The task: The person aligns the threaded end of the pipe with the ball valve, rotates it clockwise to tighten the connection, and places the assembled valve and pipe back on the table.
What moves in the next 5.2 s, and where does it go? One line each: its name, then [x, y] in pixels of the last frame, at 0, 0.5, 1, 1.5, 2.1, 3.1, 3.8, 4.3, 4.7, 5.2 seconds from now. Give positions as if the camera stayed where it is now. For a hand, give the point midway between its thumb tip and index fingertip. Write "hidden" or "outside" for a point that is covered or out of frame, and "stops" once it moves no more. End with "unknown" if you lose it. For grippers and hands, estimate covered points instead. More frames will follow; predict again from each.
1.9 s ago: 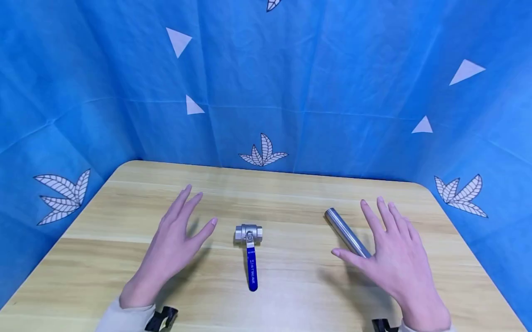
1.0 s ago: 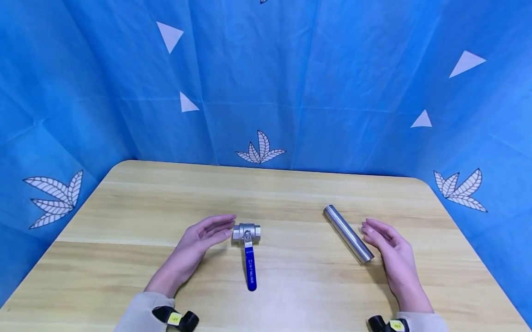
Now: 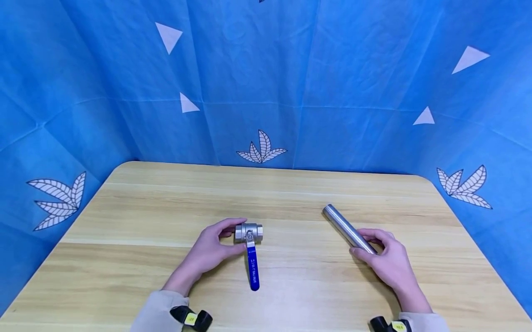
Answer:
steel ball valve with blue handle: [250, 240] [249, 240] [249, 240] [249, 240] [241, 232] [239, 230] [244, 234] [248, 236] stops
threaded steel pipe: [350, 232] [343, 234] [342, 234] [339, 234] [340, 232] [333, 233] [312, 236] [306, 236] [302, 238] [302, 235]
left hand: [243, 234] [242, 234] [244, 233] [243, 235] [233, 228] [233, 225] [239, 228] [244, 230] [247, 232] [248, 233]
right hand: [350, 240] [348, 241] [349, 244] [348, 241] [351, 237] [347, 238] [329, 239] [322, 238] [317, 238] [317, 236]

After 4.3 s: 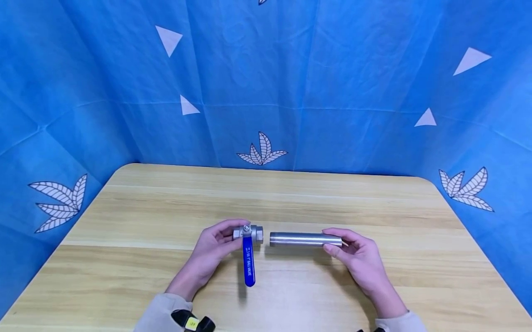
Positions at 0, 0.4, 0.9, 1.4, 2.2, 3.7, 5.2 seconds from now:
right hand: [322, 241] [317, 241] [317, 239] [314, 240] [313, 237] [313, 242] [310, 246]

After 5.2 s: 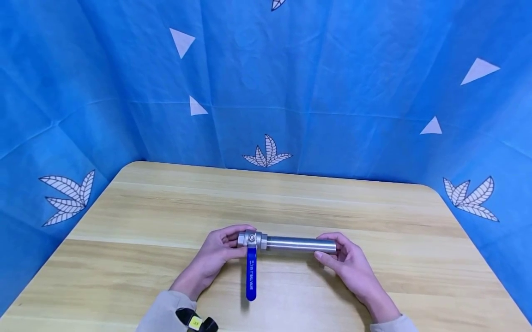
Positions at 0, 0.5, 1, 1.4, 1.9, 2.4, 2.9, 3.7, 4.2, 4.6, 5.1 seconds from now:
right hand: [313, 249] [314, 248] [314, 248] [316, 249] [311, 249] [313, 238] [313, 245] [314, 249] stops

